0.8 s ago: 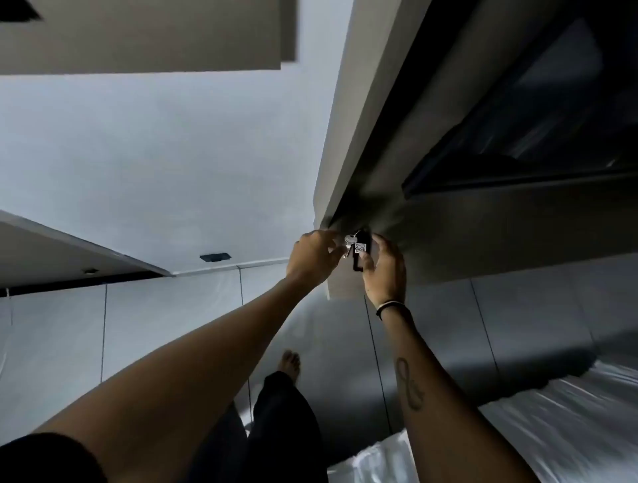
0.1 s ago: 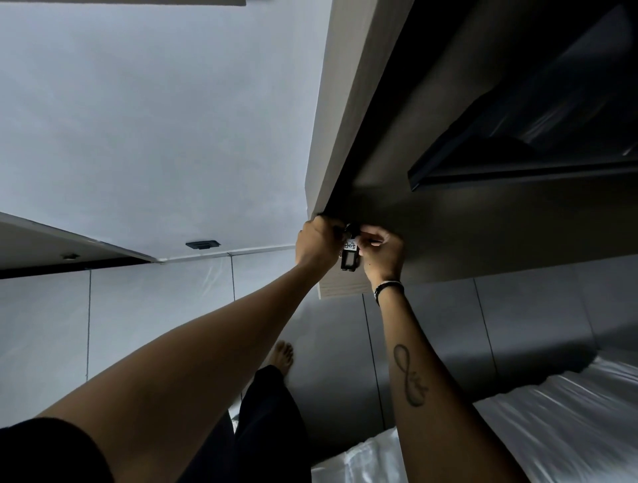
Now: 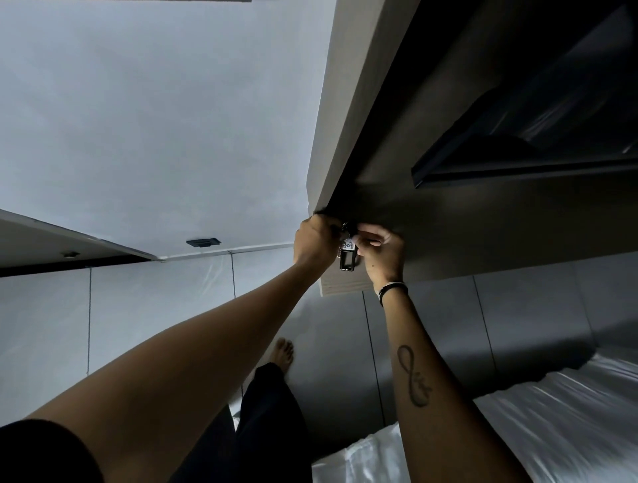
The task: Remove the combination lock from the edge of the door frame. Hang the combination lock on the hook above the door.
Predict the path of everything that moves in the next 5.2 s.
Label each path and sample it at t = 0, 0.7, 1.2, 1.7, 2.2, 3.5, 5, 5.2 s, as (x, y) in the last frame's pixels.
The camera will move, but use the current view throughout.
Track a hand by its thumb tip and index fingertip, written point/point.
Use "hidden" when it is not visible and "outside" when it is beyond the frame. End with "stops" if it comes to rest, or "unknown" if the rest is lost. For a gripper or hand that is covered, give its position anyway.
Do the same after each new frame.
black key tag with white label and keys (combination lock): (348, 248) (177, 238) outside hidden hidden hidden hidden hidden
left hand: (341, 232)/(341, 231) (154, 232)/(159, 227) outside unknown
right hand: (356, 244)/(357, 233) (191, 230)/(191, 215) outside unknown

